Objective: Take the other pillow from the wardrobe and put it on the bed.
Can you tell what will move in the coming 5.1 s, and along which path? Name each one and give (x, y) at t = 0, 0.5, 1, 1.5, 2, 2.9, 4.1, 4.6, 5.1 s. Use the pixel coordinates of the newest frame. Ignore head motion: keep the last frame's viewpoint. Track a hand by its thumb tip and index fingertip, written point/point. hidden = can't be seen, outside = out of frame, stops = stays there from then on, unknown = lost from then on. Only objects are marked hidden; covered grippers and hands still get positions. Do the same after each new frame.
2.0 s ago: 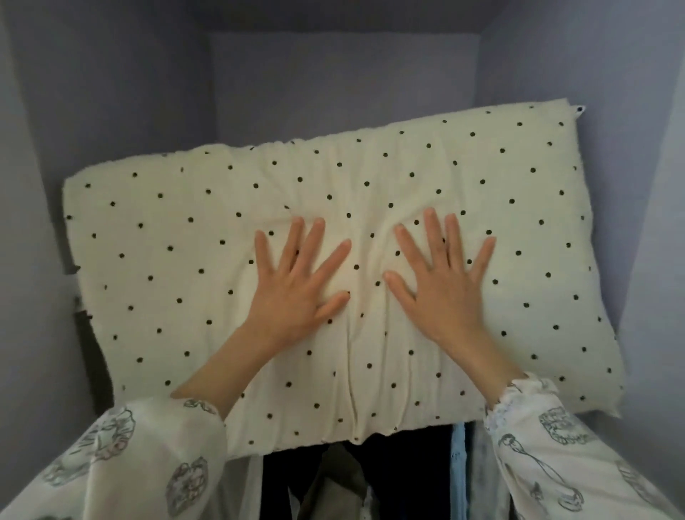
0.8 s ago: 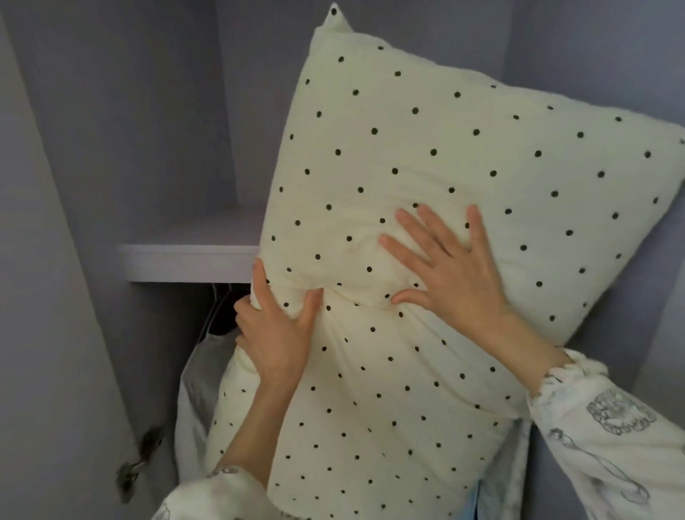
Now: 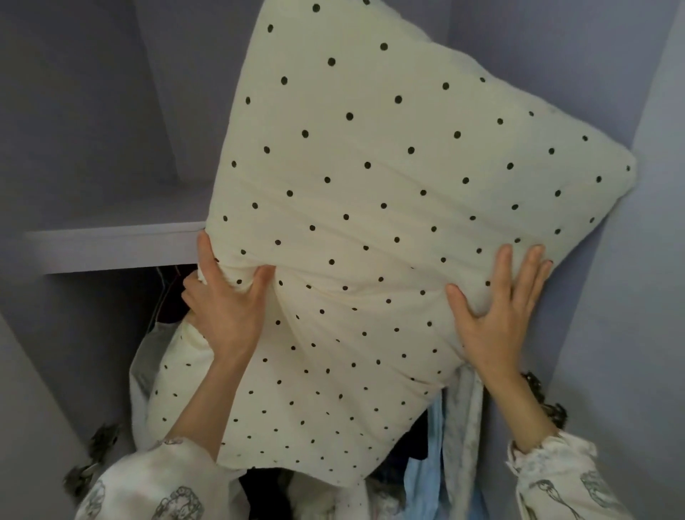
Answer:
cream pillow with black polka dots: (359, 263) (355, 269) (364, 375) outside hidden hidden hidden hidden hidden
left hand: (269, 261)/(201, 234) (269, 268)/(200, 228) (259, 357)/(197, 314) outside outside unknown
right hand: (450, 280)/(510, 245) (466, 294)/(530, 277) (492, 353)/(575, 319) outside unknown

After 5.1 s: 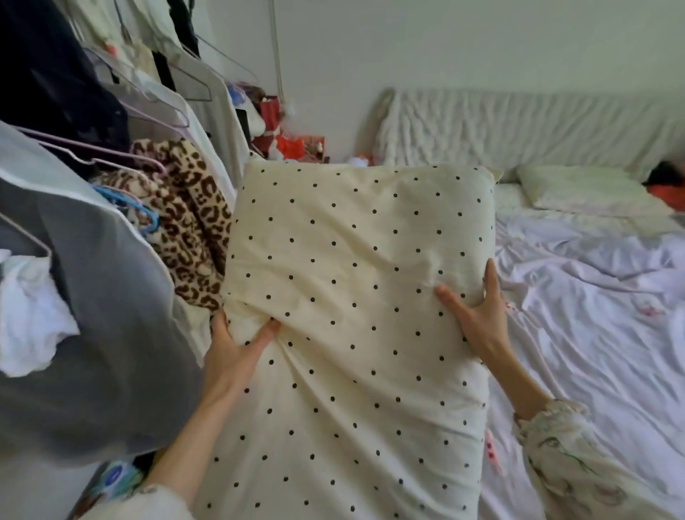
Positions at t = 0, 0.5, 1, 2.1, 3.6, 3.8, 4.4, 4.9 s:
cream pillow with black polka dots: (356, 343) (370, 216) (365, 153) (384, 116) (469, 180) (472, 180) (479, 181) (469, 175)
left hand: (277, 317)/(229, 299) (321, 191)/(292, 186) (333, 134)/(314, 130) (366, 99)/(355, 98) (472, 160)/(470, 161) (478, 160)/(473, 163) (485, 165)/(486, 160) (451, 165)/(454, 162)
right hand: (437, 287)/(487, 255) (427, 180)/(470, 166) (413, 129)/(446, 122) (417, 103)/(439, 105) (496, 187)/(506, 201) (499, 187)/(509, 202) (503, 187)/(515, 199) (463, 183)/(473, 197)

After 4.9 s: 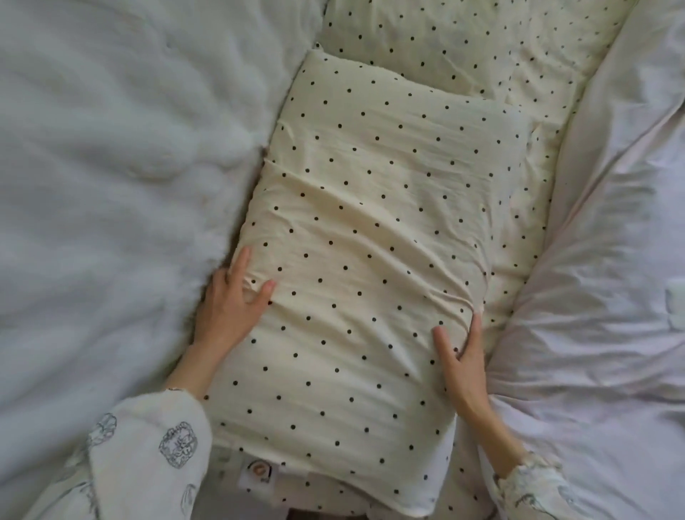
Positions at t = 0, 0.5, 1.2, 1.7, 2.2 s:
cream pillow with black polka dots: (366, 257) (348, 274) (351, 289) stops
left hand: (274, 280)/(246, 245) (254, 326)/(223, 285) (255, 381)/(217, 317) (227, 393)/(202, 358) (317, 413)/(285, 350)
right hand: (434, 328)/(473, 306) (409, 365)/(458, 343) (387, 443)/(442, 401) (408, 443)/(447, 404) (379, 440)/(431, 378)

